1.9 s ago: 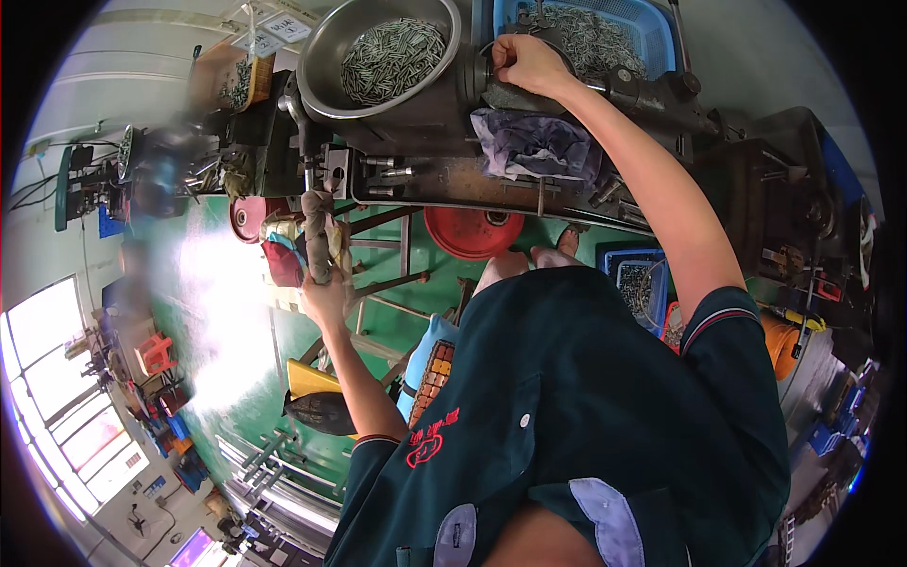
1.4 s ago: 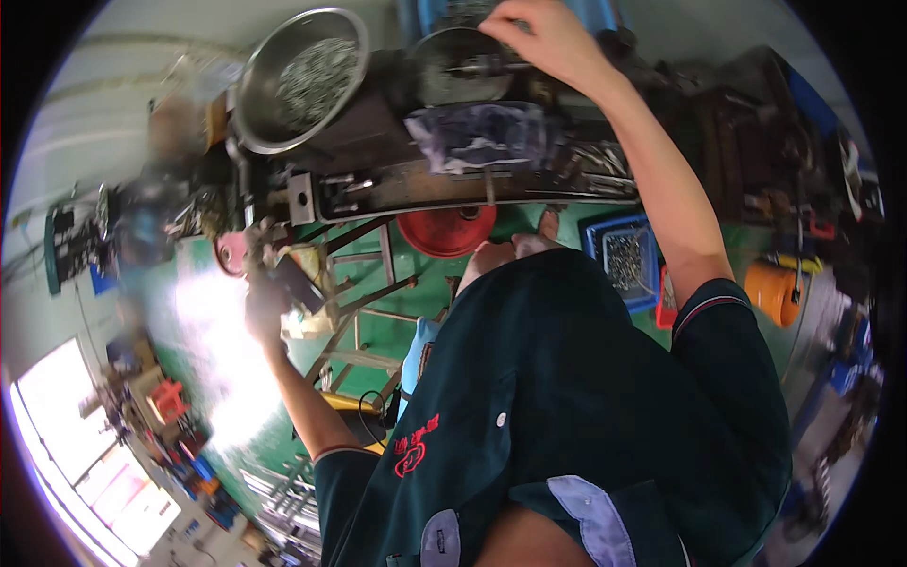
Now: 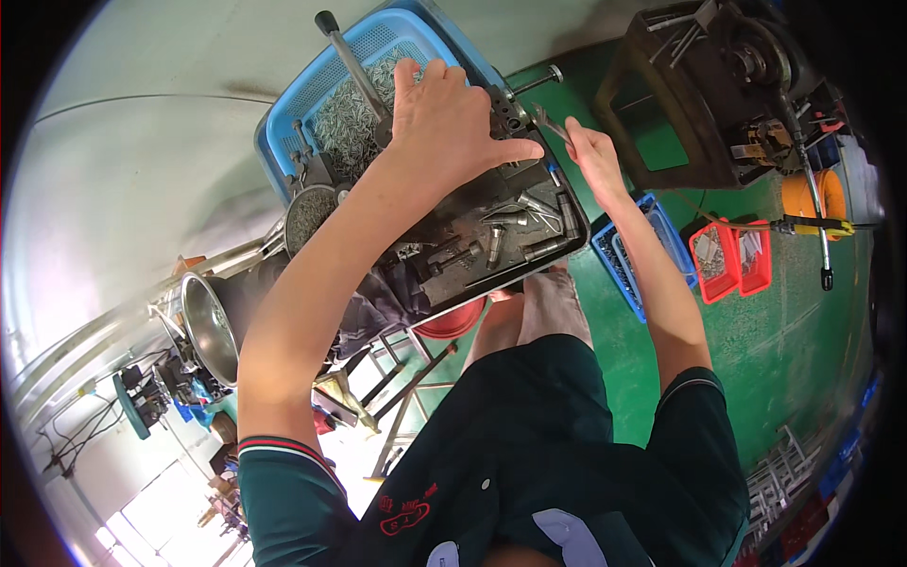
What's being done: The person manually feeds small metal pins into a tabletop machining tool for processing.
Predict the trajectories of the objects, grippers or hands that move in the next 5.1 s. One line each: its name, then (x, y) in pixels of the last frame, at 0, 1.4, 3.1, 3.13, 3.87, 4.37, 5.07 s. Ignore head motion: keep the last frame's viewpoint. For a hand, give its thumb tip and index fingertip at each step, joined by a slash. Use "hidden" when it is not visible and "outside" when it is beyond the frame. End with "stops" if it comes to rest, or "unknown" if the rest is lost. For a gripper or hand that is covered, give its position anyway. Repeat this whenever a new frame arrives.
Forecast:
open-ended steel wrench: (558, 130) (508, 88) (534, 119) (534, 119) (509, 88) (501, 84) (508, 107)
left hand: (533, 155)/(462, 113) (525, 152)/(470, 125) (528, 153)/(468, 131) stops
right hand: (570, 120)/(576, 155) (496, 58)/(515, 80) (539, 94)/(548, 106) (537, 95)/(546, 106) (509, 75)/(518, 73) (488, 64)/(504, 72) (505, 91)/(517, 103)

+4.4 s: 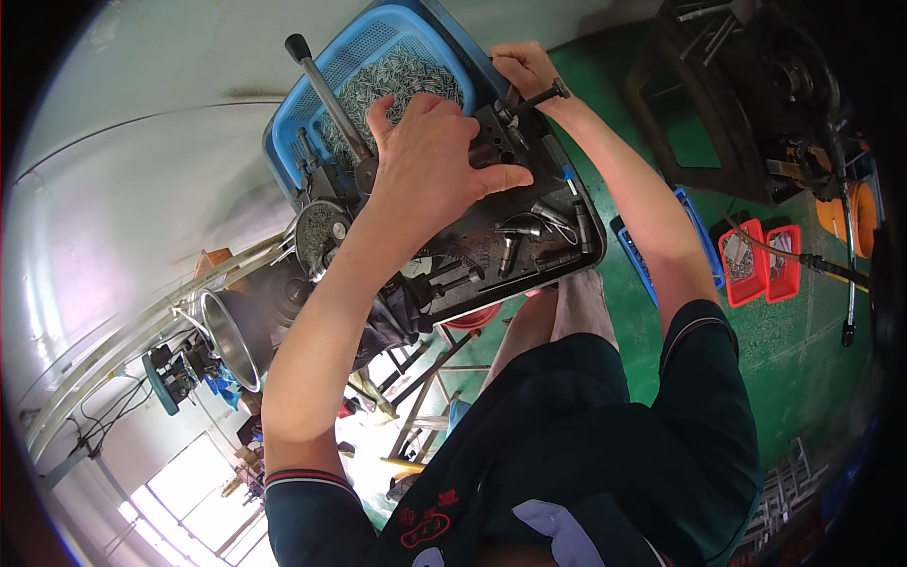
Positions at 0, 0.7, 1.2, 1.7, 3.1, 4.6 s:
open-ended steel wrench: (512, 85) (521, 108) (583, 49) (590, 56) (538, 114) hidden
left hand: (522, 183)/(463, 149) (522, 183)/(461, 152) (524, 182)/(462, 152) (526, 182)/(464, 150) (525, 182)/(463, 153) (579, 279)/(486, 137)
right hand: (496, 63)/(515, 71) (516, 94)/(530, 106) (584, 67)/(577, 102) (542, 89)/(538, 85) (540, 94)/(553, 113) (612, 180)/(621, 196)

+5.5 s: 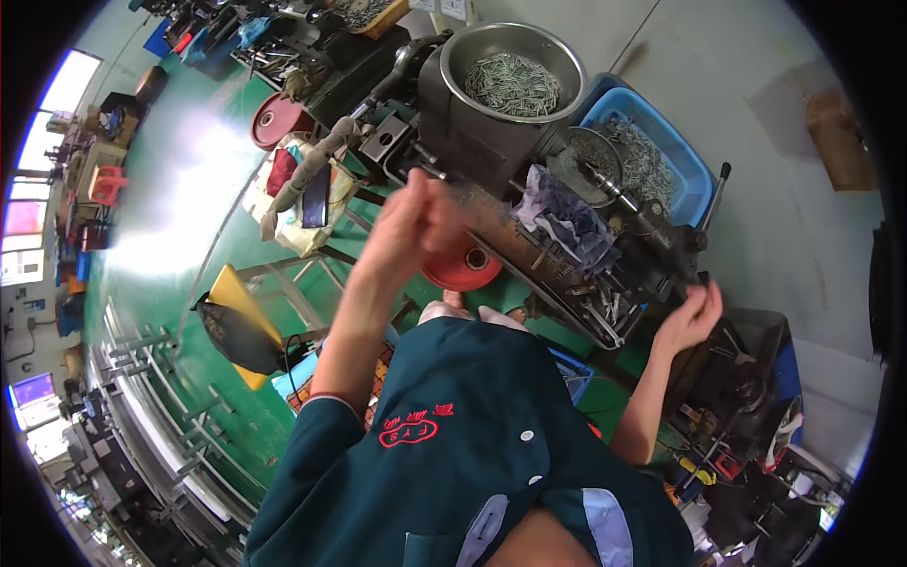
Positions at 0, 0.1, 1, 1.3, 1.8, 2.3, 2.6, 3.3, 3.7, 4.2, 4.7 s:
cloth-wrapped clamping lever: (312, 164) (312, 164) (304, 158) (296, 157) (295, 158) (297, 158) (299, 157) (305, 158) (331, 177) (324, 176) (315, 175)
steel feed lever with black grip: (714, 197) (714, 197) (719, 276) (706, 296) (704, 293) (705, 292) (705, 293) (728, 216) (728, 216) (723, 243) (712, 286)
left hand: (407, 169)/(441, 221) (374, 174)/(380, 210) (289, 191)/(265, 181) (297, 192)/(280, 188) (293, 190)/(280, 188) (290, 190)/(278, 189) (293, 189)/(280, 188) (303, 186)/(289, 186) (325, 209)/(309, 205) (320, 208)/(306, 204) (316, 207)/(302, 207)
right hand: (700, 290)/(710, 280) (690, 223)/(686, 216) (731, 290)/(739, 290) (710, 314)/(715, 328) (704, 316)/(708, 330) (708, 312)/(709, 333) (706, 315)/(707, 334) (577, 153)/(581, 147) (570, 154)/(572, 148) (736, 231)/(742, 228) (713, 310)/(719, 325)

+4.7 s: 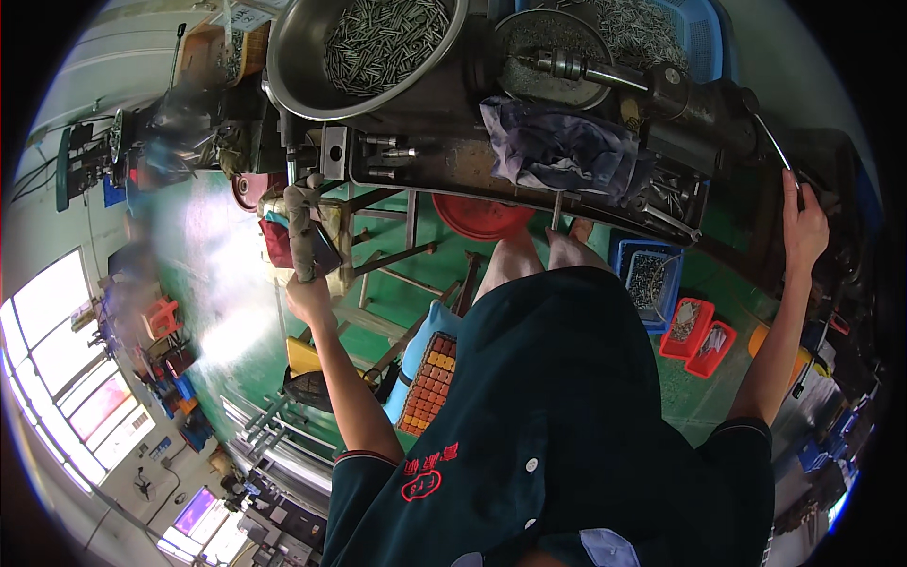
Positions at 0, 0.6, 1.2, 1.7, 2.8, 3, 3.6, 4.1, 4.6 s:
cloth-wrapped clamping lever: (299, 232) (283, 223) (276, 228) (316, 230) (268, 232) (270, 233) (268, 230) (269, 232) (301, 231)
steel feed lever with black grip: (777, 149) (748, 39) (748, 39) (748, 39) (770, 153) (771, 158) (768, 154) (753, 55) (753, 55)
left hand: (317, 265)/(307, 271) (291, 256)/(281, 255) (285, 261)/(277, 259) (333, 267)/(319, 268) (279, 263)/(274, 265) (280, 262)/(275, 266) (279, 261)/(274, 262) (280, 263)/(274, 262) (315, 264)/(306, 267)
right hand: (785, 174)/(796, 187) (537, 52)/(541, 40) (526, 61)/(528, 51) (522, 57)/(523, 48) (787, 194)/(800, 199) (786, 202)/(799, 204) (781, 195)/(796, 203) (619, 32)/(629, 24) (519, 58)/(518, 46)

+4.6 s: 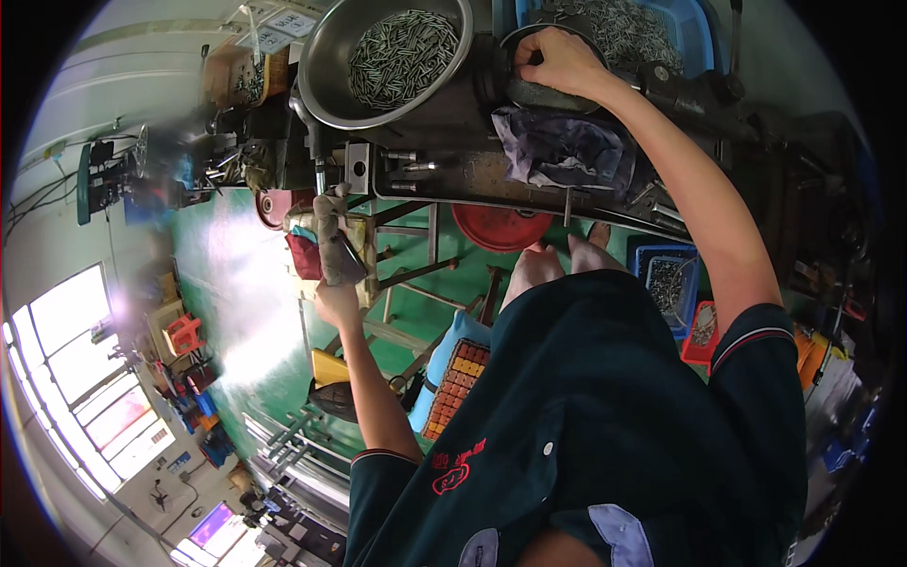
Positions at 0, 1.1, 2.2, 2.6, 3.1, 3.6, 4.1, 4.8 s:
cloth-wrapped clamping lever: (329, 240) (344, 268) stops
small metal pin: hidden (544, 228) (565, 226) (567, 229) (562, 232) (575, 246) (571, 226) hidden
left hand: (342, 272)/(333, 275) (534, 226)/(547, 226) (549, 219)/(566, 219) (550, 222)/(568, 220) (548, 227)/(562, 223) (567, 239)/(584, 247) (558, 227)/(574, 233) (560, 238)/(578, 234)
right hand: (526, 71)/(524, 60) (559, 228)/(561, 224) (572, 230)/(571, 223) (573, 232)/(572, 226) (571, 238)/(569, 230) (578, 255)/(570, 237) (596, 238)/(582, 217) (581, 250)/(579, 241)

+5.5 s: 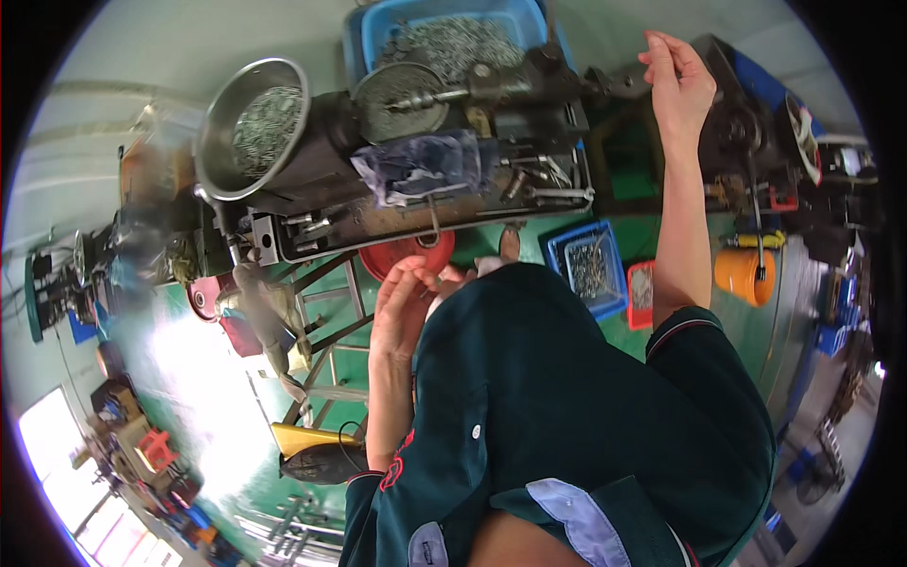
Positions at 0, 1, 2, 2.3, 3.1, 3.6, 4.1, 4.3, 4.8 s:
open-ended steel wrench: (561, 194) (561, 194) (593, 98) (589, 98) (583, 97) (583, 81) (586, 76) stops
left hand: (406, 270)/(420, 258) (530, 197)/(515, 215) (591, 111)/(561, 75) (591, 111)/(560, 79) (588, 111)/(562, 81) (589, 111)/(563, 82) (589, 113)/(569, 84) stops
right hand: (647, 38)/(640, 35) (559, 197)/(563, 192) (585, 93)/(584, 116) (580, 92)/(581, 115) (571, 88)/(572, 109) (575, 73)/(579, 87) (576, 60)/(578, 77) (576, 62)/(578, 76) (574, 52)/(577, 62)

